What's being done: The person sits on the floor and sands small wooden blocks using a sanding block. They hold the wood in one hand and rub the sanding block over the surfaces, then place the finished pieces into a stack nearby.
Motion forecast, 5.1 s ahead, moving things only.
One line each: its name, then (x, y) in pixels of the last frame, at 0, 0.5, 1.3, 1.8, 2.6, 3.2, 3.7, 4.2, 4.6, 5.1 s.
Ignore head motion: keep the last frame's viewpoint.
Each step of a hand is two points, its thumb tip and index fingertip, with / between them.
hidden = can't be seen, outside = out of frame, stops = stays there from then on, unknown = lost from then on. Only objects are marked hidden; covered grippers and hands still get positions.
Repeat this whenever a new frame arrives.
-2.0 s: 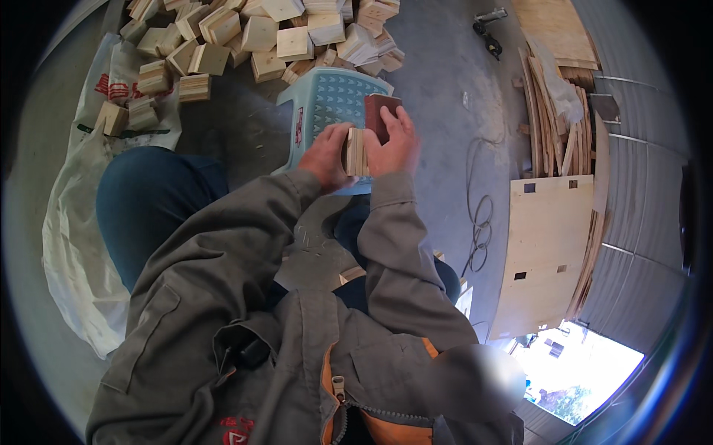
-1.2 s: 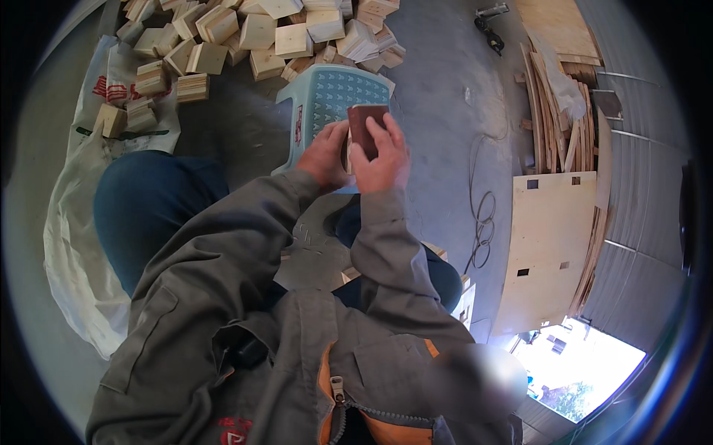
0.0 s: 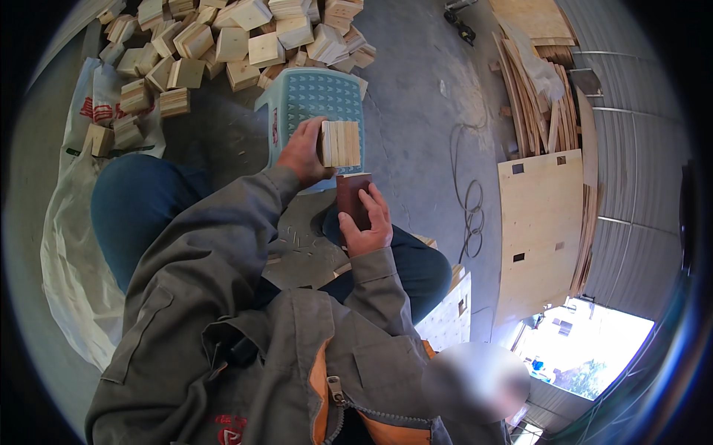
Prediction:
reddish-brown sanding block: (354, 200) (361, 203) (364, 207) (361, 186) (405, 200) (394, 189) (378, 182) (347, 169) (359, 124) (341, 177)
layered plywood block: (340, 144) (340, 143) (336, 157) (337, 156) (327, 141) (326, 138) (323, 138) (326, 141) (327, 142) (333, 140)
left hand: (332, 168)/(326, 120) (330, 176)/(333, 128) (328, 188)/(315, 123) (331, 182)/(324, 132) (320, 172)/(313, 108) (335, 156)/(337, 141) (310, 169)/(297, 106) (317, 170)/(308, 117) (320, 169)/(314, 118) (327, 169)/(315, 119)
right hand: (342, 218)/(361, 192) (349, 215)/(369, 192) (352, 218)/(374, 195) (341, 202)/(365, 177) (394, 205)/(421, 190) (385, 199)/(413, 183) (367, 196)/(394, 176) (334, 189)/(349, 162) (347, 140)/(360, 116) (328, 196)/(340, 168)

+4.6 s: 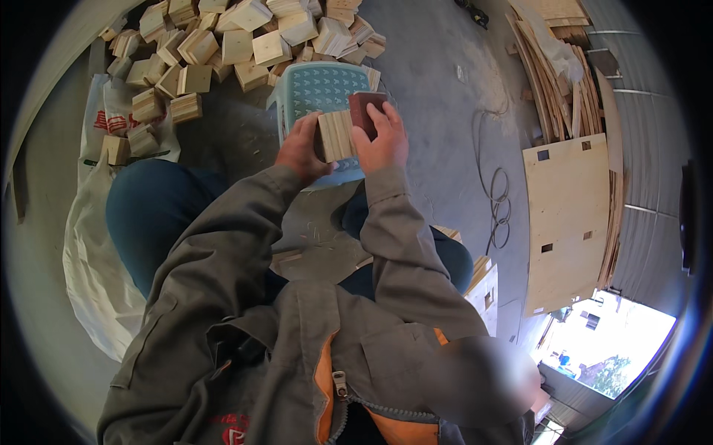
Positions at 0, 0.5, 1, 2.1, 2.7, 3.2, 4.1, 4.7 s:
reddish-brown sanding block: (369, 116) (354, 171) (354, 111) (332, 143) (333, 135) (334, 140) (335, 149) (335, 149)
layered plywood block: (336, 136) (343, 134) (336, 138) (277, 110) (301, 142) (334, 169) (487, 240) (397, 267)
left hand: (333, 163)/(322, 113) (340, 163)/(323, 114) (334, 162)/(322, 113) (245, 102)/(280, 118) (276, 123)/(298, 138) (305, 146)/(330, 153) (270, 129)/(287, 139) (263, 141)/(267, 146)
right hand: (357, 133)/(369, 107) (340, 191)/(350, 162) (340, 131)/(351, 103) (323, 165)/(346, 137) (325, 178)/(354, 133) (323, 207)/(378, 159) (480, 248)/(478, 242) (394, 268)/(385, 266)

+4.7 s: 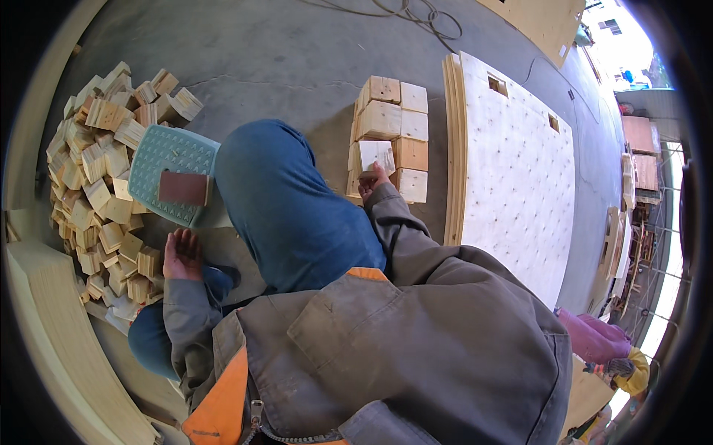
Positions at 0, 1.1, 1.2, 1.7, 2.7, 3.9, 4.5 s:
reddish-brown sanding block: (184, 188) (184, 188) (184, 188) (184, 188) (184, 188) (190, 183) (197, 178)
left hand: (167, 235)/(178, 229) (186, 226)/(192, 223) (187, 227)/(193, 223) (191, 225)/(197, 221) (201, 221)/(203, 218) (125, 256)/(134, 234) (145, 243)/(149, 233)
right hand: (375, 161)/(368, 168) (385, 157)/(378, 158) (386, 159)/(378, 160) (386, 163)/(378, 165) (318, 163)/(324, 152) (213, 198)/(211, 177) (222, 187)/(202, 154)

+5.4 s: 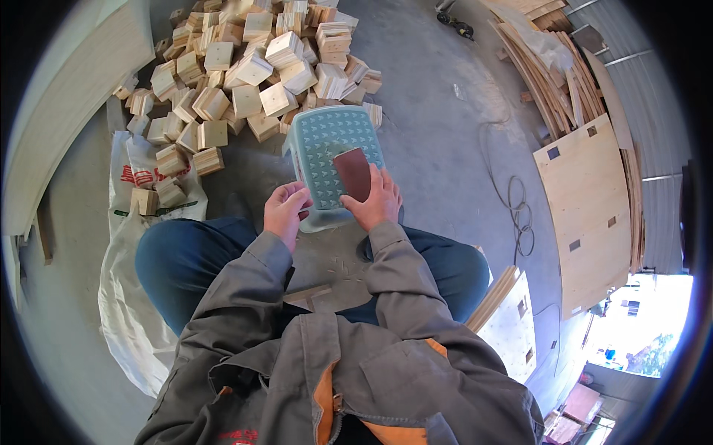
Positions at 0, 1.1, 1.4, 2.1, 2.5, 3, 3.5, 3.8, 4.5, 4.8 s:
reddish-brown sanding block: (354, 175) (344, 188) (342, 187) (342, 186) (341, 179) (393, 200) (372, 191) (359, 192) (354, 146) (360, 169)
layered plywood block: (331, 81) (331, 81) (331, 80) (337, 80) (320, 88) (342, 180) (339, 180) (343, 178) stops
left hand: (303, 189)/(303, 185) (322, 96)/(326, 71) (323, 94)/(336, 75) (325, 93)/(345, 69) (320, 114)/(310, 66) (331, 205)/(337, 152) (332, 216)/(314, 153) (350, 207)/(325, 155) (351, 200)/(334, 156) (351, 199)/(332, 157)
right hand: (346, 200)/(374, 165) (340, 195)/(355, 166) (341, 194)/(355, 165) (341, 194)/(355, 164) (341, 192)/(362, 162) (384, 211)/(413, 192) (358, 209)/(389, 178) (349, 219)/(359, 180) (342, 172)/(345, 142) (345, 196)/(347, 164)

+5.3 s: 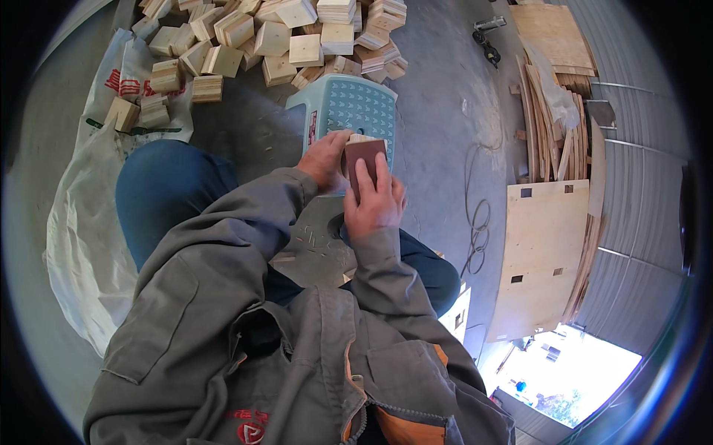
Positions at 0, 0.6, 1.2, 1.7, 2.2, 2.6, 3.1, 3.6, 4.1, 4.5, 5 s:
reddish-brown sanding block: (367, 168) (382, 188) (404, 160) (407, 148) (400, 220) (376, 156) (377, 166) (373, 206) (383, 160) (386, 141) (372, 191)
layered plywood block: (358, 155) (374, 160) (382, 156) (385, 162) (376, 162) (362, 160) (365, 159) (370, 158) (364, 159) (365, 158) (370, 155)
left hand: (355, 171)/(355, 133) (360, 176)/(368, 136) (379, 176)/(376, 132) (380, 175)/(382, 139) (360, 182)/(369, 134) (360, 181)/(358, 134) (362, 180)/(358, 132) (366, 181)/(359, 132) stops
right hand: (353, 192)/(359, 163) (368, 211)/(375, 181) (392, 186)/(395, 156) (393, 173)/(396, 142) (382, 241)/(401, 212) (360, 176)/(375, 146) (358, 187)/(374, 157) (357, 230)/(371, 201) (367, 179)/(383, 151) (367, 160)/(383, 133) (354, 210)/(370, 182)

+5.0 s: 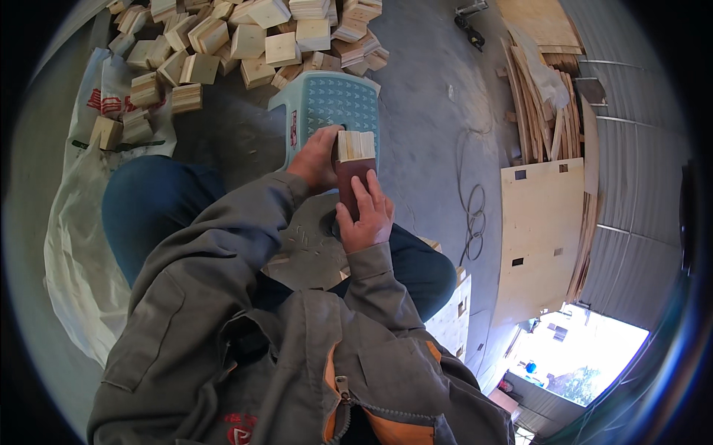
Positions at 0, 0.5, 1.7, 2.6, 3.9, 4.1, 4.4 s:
reddish-brown sanding block: (358, 187) (380, 113) (386, 122) (380, 120) (377, 119) (367, 151) (360, 189)
right hand: (341, 208)/(355, 178) (363, 133)/(378, 108) (369, 141)/(385, 116) (367, 140)/(381, 113) (360, 138)/(378, 111) (352, 171)/(372, 140) (346, 210)/(364, 178)

